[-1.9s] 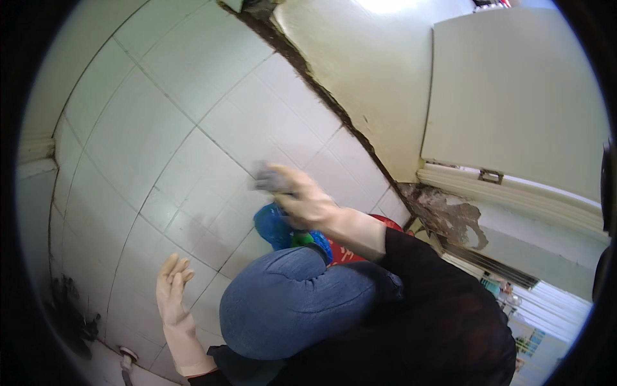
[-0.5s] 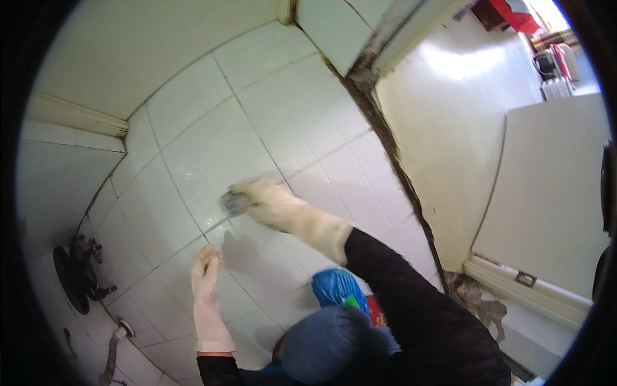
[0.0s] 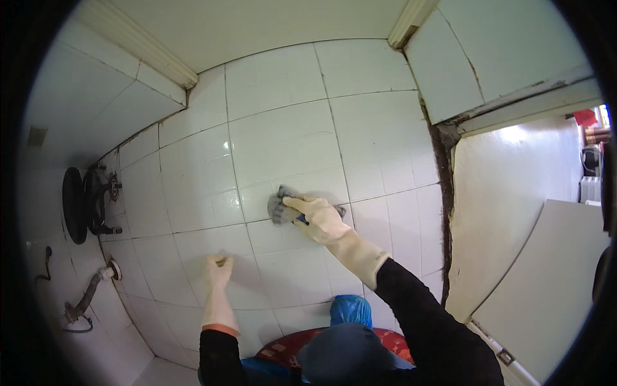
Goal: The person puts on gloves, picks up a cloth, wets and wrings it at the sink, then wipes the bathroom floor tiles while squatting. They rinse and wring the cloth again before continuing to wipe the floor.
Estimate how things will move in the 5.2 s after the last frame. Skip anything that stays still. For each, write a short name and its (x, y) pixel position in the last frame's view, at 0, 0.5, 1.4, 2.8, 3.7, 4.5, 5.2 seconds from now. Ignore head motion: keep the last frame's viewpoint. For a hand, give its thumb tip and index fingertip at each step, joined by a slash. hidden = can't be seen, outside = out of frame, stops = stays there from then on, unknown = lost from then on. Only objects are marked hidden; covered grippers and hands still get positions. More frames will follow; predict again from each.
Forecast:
blue and grey checked cloth: (283, 207) (255, 160) (204, 259) (197, 218) (228, 359) (248, 334) (432, 303)
round red floor mat: (294, 347) (294, 347) (294, 347) (314, 357) (323, 369) (335, 362) (331, 365)
left hand: (232, 260)/(220, 258) (248, 265)/(229, 258) (250, 277)/(248, 271) (259, 366)/(257, 363) outside/(328, 384) outside/(314, 376) (309, 355)/(310, 349)
right hand: (307, 214)/(295, 193) (281, 181)/(263, 163) (227, 259)/(215, 259) (215, 226)/(200, 214) (234, 360)/(234, 362) (253, 330)/(249, 333) (429, 309)/(435, 301)

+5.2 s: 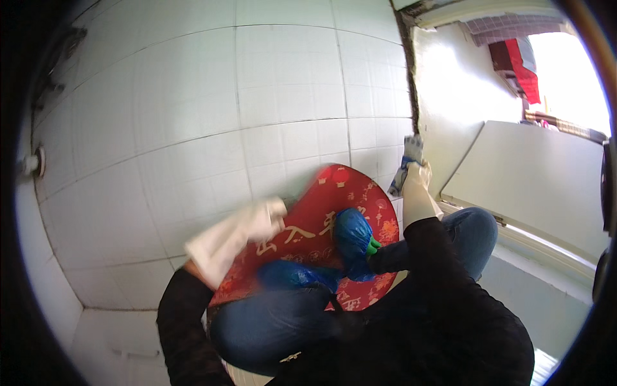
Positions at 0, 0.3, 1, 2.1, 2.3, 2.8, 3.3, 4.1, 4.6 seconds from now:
blue and grey checked cloth: (410, 157) (401, 169) (385, 107) (170, 145) (251, 215) (243, 184) (260, 177) (215, 241) (179, 258)
round red floor mat: (313, 236) (333, 266) (318, 254) (311, 259) (313, 255) (315, 258) (317, 259) (283, 248) (283, 248)
left hand: (279, 227)/(279, 219) (307, 298)/(310, 292) (307, 287)/(310, 278) (308, 283)/(310, 274) (309, 282)/(310, 273) (309, 284)/(309, 275) (323, 284)/(324, 272) (242, 261)/(213, 233) (182, 266)/(164, 258)
right hand: (408, 162)/(412, 156) (389, 174)/(398, 168) (372, 103)/(381, 90) (198, 133)/(176, 132) (258, 192)/(239, 203) (272, 180)/(249, 170) (272, 193)/(268, 165) (276, 215)/(268, 203) (288, 202)/(280, 193)

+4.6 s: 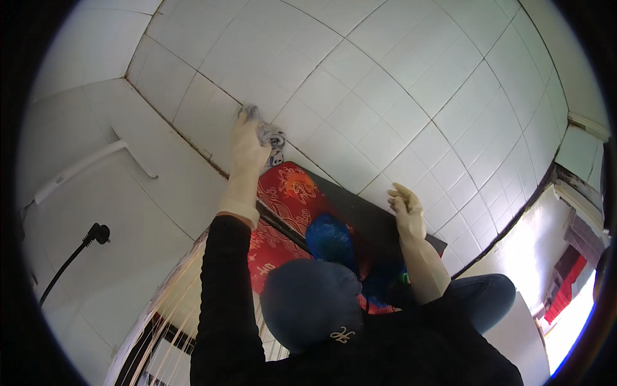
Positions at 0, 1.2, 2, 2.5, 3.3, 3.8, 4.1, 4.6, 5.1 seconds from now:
blue and grey checked cloth: (269, 138) (259, 143) (244, 212) hidden hidden hidden hidden hidden hidden
left hand: (264, 146)/(256, 124) (250, 149)/(247, 131) (237, 209)/(245, 195) unknown
right hand: (397, 197)/(395, 185) (413, 190)/(409, 179) (416, 208)/(410, 194) (527, 339)/(528, 318) (533, 343)/(532, 327) (549, 351)/(550, 333) unknown

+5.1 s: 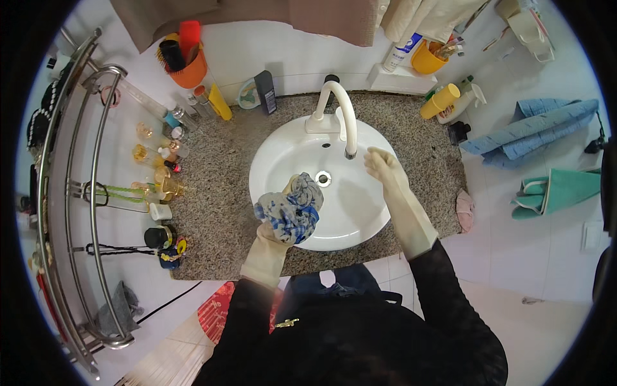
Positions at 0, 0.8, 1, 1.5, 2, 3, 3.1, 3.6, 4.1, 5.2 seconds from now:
blue and grey checked cloth: (291, 209) (328, 191) (331, 190) (340, 198) (346, 197) (361, 192) (362, 192) (365, 188) (325, 188) (333, 194)
left hand: (289, 195)/(301, 183) (324, 173)/(330, 169) (325, 172)/(332, 168) (318, 178)/(327, 174) (342, 194)/(335, 181) (309, 165)/(312, 164) (332, 168)/(334, 161) (329, 180)/(334, 178) (322, 172)/(320, 161) (298, 192)/(294, 189)
right hand: (375, 154)/(370, 152) (338, 119)/(331, 123) (345, 119)/(336, 123) (344, 194)/(341, 195) (352, 190)/(352, 184) (376, 198)/(373, 192) (375, 197)/(371, 191) (382, 171)/(375, 157) (340, 179)/(335, 181) (363, 155)/(348, 164)

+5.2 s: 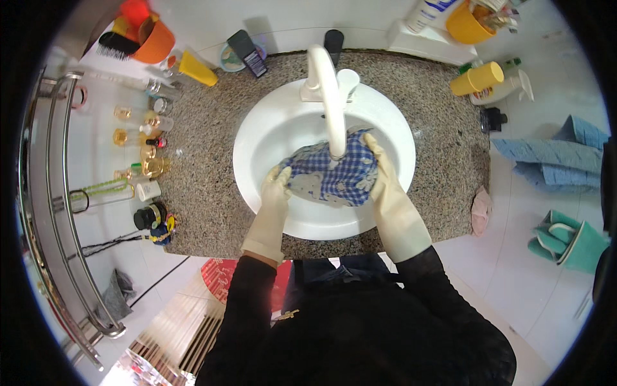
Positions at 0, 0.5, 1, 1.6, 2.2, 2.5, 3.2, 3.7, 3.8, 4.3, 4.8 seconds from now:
blue and grey checked cloth: (330, 174) (356, 180) (315, 181) (334, 176) (338, 172) (314, 154) (334, 169) (336, 170) (322, 158) (330, 170) (338, 167)
left hand: (290, 167)/(288, 161) (294, 170)/(315, 170) (282, 168)/(314, 160) (304, 170)/(310, 161) (312, 146)/(341, 140) (333, 143)/(339, 148) (333, 179)/(329, 167) (326, 156)/(340, 157) (335, 157)/(339, 159) (347, 178)/(337, 173) (319, 194)/(308, 168)
right hand: (367, 133)/(349, 139) (351, 144)/(345, 142) (363, 159)/(358, 154) (357, 137)/(344, 142) (358, 160)/(353, 151) (334, 159)/(342, 152) (342, 151)/(349, 133) (336, 171)/(342, 155) (335, 166)/(342, 156) (357, 152)/(360, 152) (366, 160)/(358, 152)

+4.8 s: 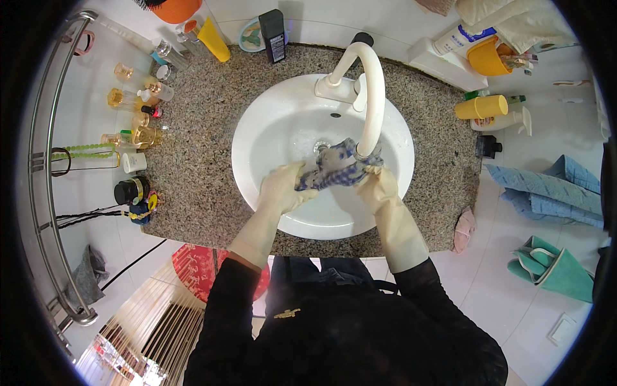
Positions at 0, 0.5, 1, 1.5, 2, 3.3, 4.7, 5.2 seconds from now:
blue and grey checked cloth: (337, 168) (336, 155) (301, 152) (291, 149) (296, 150) (327, 182) (317, 179) (318, 184)
white faucet lever handle: (361, 92) (361, 92) (360, 90) (349, 96) stops
left hand: (315, 192)/(307, 165) (324, 171)/(323, 149) (288, 165)/(283, 143) (280, 162)/(275, 142) (286, 164)/(280, 142) (301, 178)/(340, 163) (313, 169)/(314, 152) (305, 155)/(315, 155)
right hand: (367, 165)/(360, 156) (380, 153)/(382, 145) (353, 122)/(355, 125) (351, 189)/(348, 187) (354, 188)/(350, 185) (348, 174)/(330, 162) (323, 176)/(328, 158) (312, 186)/(318, 158)

